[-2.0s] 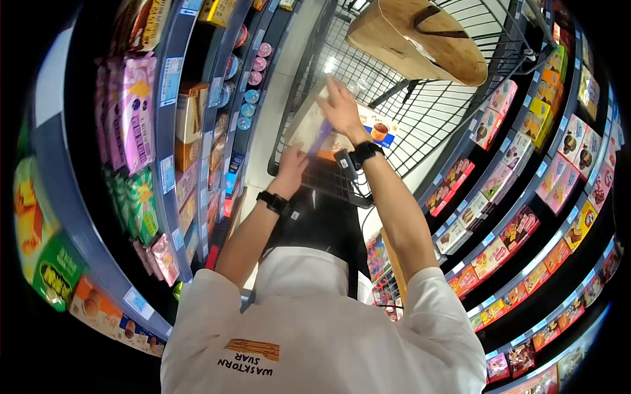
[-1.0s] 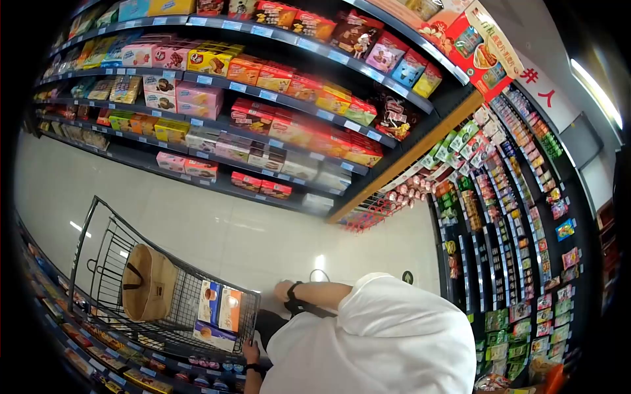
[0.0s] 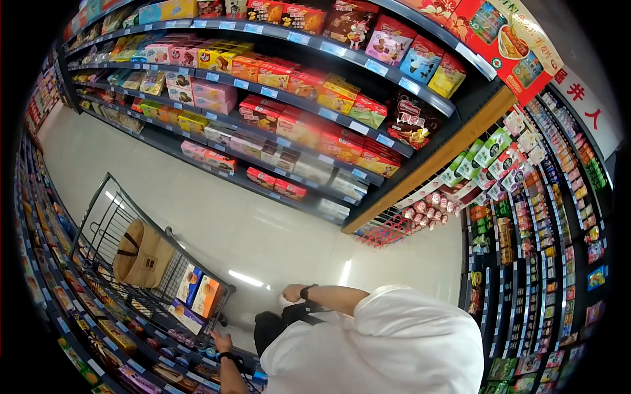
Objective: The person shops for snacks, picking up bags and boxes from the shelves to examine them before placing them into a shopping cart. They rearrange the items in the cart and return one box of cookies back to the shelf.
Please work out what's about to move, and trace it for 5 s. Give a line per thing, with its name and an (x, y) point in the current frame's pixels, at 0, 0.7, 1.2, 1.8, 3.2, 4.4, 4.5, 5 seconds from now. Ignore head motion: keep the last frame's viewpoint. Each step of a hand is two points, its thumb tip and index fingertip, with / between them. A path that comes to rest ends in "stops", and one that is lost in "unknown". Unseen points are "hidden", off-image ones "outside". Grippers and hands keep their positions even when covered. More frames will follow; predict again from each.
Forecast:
wire shopping cart: (153, 271) (159, 275) (160, 280) (166, 265) (191, 202) (193, 181) stops
left hand: (229, 334)/(216, 329) (227, 326)/(215, 322) (222, 336)/(211, 329) (237, 316)/(221, 307) (250, 252)/(247, 256) (340, 140)/(336, 141) (367, 135)/(365, 135) (385, 151)/(385, 150)
right hand: (288, 298)/(287, 299) (263, 293)/(262, 292) (243, 298)/(226, 287) (250, 269)/(237, 266) (271, 214)/(263, 202) (409, 129)/(409, 122) (429, 119)/(429, 112) (446, 85)/(466, 85)

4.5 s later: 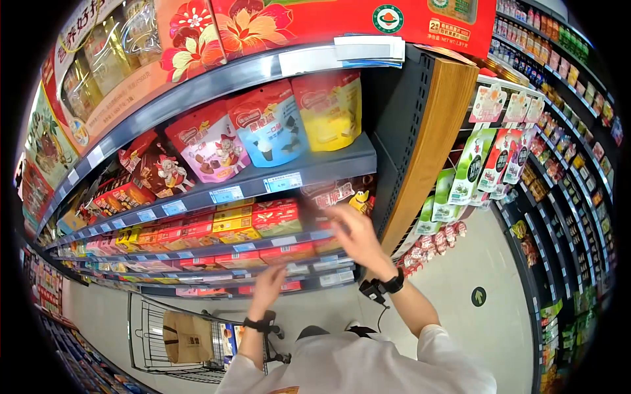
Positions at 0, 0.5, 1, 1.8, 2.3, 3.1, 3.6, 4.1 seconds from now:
yellow snack pouch with red top: (328, 111) (332, 113) (340, 118) (261, 315) (243, 357) (215, 347) (223, 337) (211, 331)
left hand: (283, 272)/(283, 268) (317, 273)/(319, 265) (317, 286)/(319, 278) (277, 329)/(264, 314) (228, 366)/(222, 362) (206, 361)/(199, 355) (213, 350)/(213, 348) (223, 335)/(225, 334)
right hand: (334, 225)/(328, 212) (331, 136)/(365, 101) (341, 141)/(353, 120) (277, 300)/(278, 296) (244, 358)/(243, 353) (208, 344)/(204, 341) (220, 337)/(218, 333) (223, 317)/(224, 313)

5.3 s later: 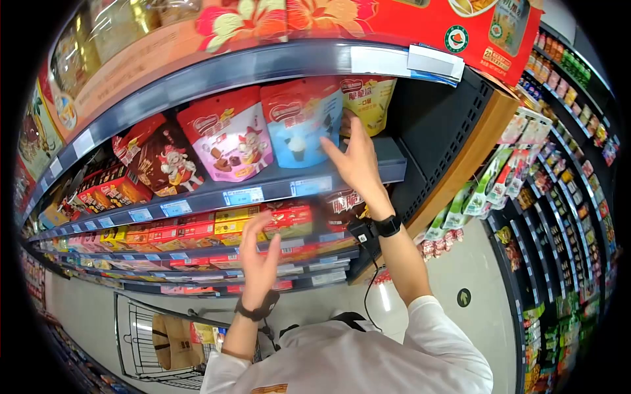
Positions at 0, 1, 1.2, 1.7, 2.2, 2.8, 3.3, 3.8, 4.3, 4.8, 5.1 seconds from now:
blue snack pouch with red top: (302, 123) (237, 322) (210, 347) (212, 357) (204, 357) stops
pink snack pouch with cartoon mascot: (229, 136) (229, 136) (229, 136) (229, 136) (229, 136) (229, 136) (229, 136) (229, 136) (222, 139) (204, 152) (242, 225)
left hand: (277, 236)/(270, 220) (264, 344)/(232, 324) (225, 364)/(205, 356) (209, 371)/(199, 365) (223, 374)/(220, 374) (222, 384)/(220, 382) (198, 346)/(199, 343) (259, 335)/(261, 331) (290, 343)/(290, 337) (273, 350)/(273, 345) (271, 350)/(258, 338)
right hand: (325, 142)/(346, 112) (227, 294)/(221, 292) (190, 334)/(187, 329) (198, 357)/(193, 358) (188, 352)/(190, 355) (196, 346)/(194, 346) (203, 309)/(197, 308) (267, 279)/(261, 273) (235, 136)/(222, 111) (207, 144)/(199, 136) (238, 261)/(224, 261)

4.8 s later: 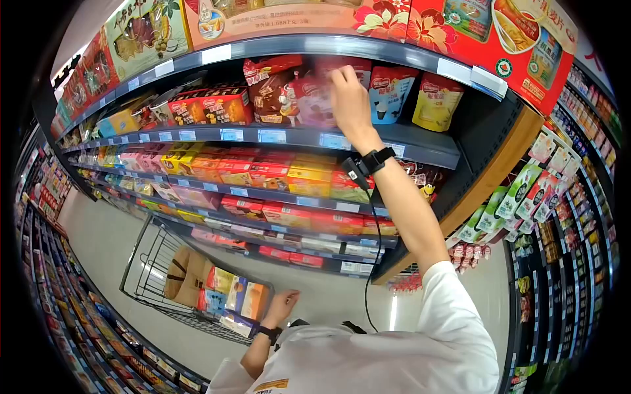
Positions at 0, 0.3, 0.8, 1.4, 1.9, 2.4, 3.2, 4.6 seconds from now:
pink snack pouch with cartoon mascot: (317, 97) (345, 144) (270, 309) (221, 297) (224, 298) (217, 290) stops
pink snack pouch with red top: hidden (341, 86) (341, 86) (341, 86) (341, 86) (341, 86) (341, 86) (332, 96)
left hand: (297, 297)/(298, 293) (298, 292)/(291, 277) (273, 319)/(271, 312) (210, 305)/(203, 299) (211, 320)/(209, 318) (202, 305)/(202, 304) (303, 241)/(303, 241) (308, 226)/(312, 224)
right hand: (335, 85)/(332, 78) (355, 144)/(352, 136) (263, 291)/(260, 274) (203, 285)/(198, 289) (215, 289)/(212, 292) (206, 280)/(200, 277) (332, 191)/(327, 181) (325, 87)/(322, 77)

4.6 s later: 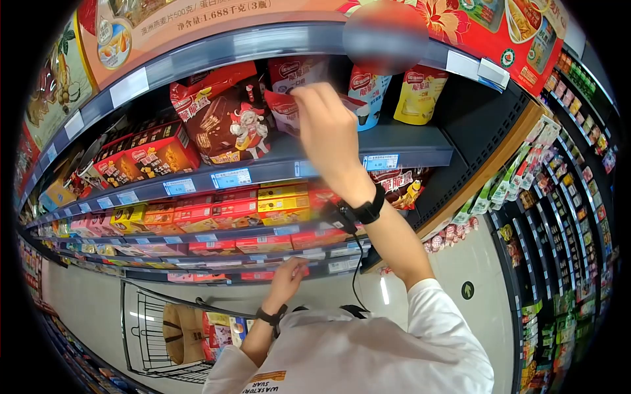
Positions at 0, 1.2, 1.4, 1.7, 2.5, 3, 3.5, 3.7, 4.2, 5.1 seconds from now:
pink snack pouch with red top: (301, 110) (262, 341) (257, 347) (231, 351) (208, 354) (213, 334) (212, 332) (207, 332) (176, 326) (176, 326)
left hand: (303, 267)/(306, 262) (261, 356)/(262, 353) (260, 360)/(251, 356) (239, 364)/(228, 359) (214, 365)/(207, 361) (224, 364)/(222, 363) (222, 365)/(221, 364) (224, 366)/(223, 365) (228, 358)/(228, 356) (285, 373)/(279, 371)
right hand: (302, 107)/(297, 94) (274, 341)/(264, 328) (264, 347)/(260, 341) (235, 347)/(233, 345) (211, 342)/(206, 345) (210, 323)/(205, 325) (210, 319)/(209, 322) (211, 323)/(200, 320) (231, 326)/(223, 324) (305, 339)/(292, 332)

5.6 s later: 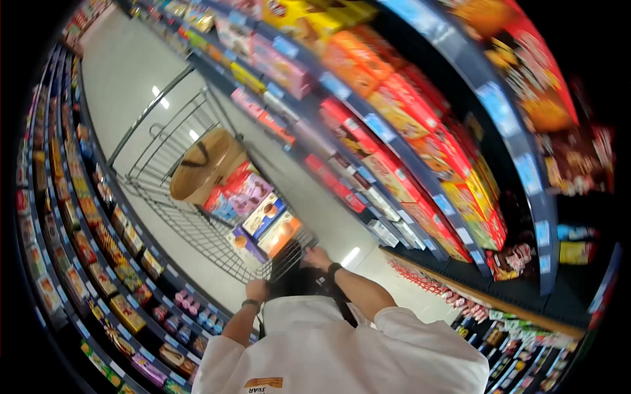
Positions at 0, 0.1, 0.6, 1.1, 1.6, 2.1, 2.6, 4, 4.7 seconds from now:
wire shopping cart: (222, 197) (218, 198) (189, 167) (184, 157) (185, 148) stops
dark brown wafer bag: (574, 163) (574, 163) (574, 163) (574, 163) (574, 163) (574, 163) (557, 203) (194, 178) (180, 161)
left hand: (266, 286)/(264, 287) (267, 283)/(264, 284) (233, 254)/(232, 254) (214, 244)/(212, 239) (305, 186)/(307, 179) (485, 207)/(487, 201) (493, 206)/(505, 173) (186, 199)/(182, 195) (177, 207)/(175, 203)
right hand: (304, 247)/(305, 254) (305, 242)/(305, 249) (267, 209)/(274, 199) (270, 209)/(270, 200) (455, 218)/(463, 203) (583, 211)/(594, 208) (568, 226)/(573, 227) (207, 172)/(213, 173) (187, 160)/(186, 158)

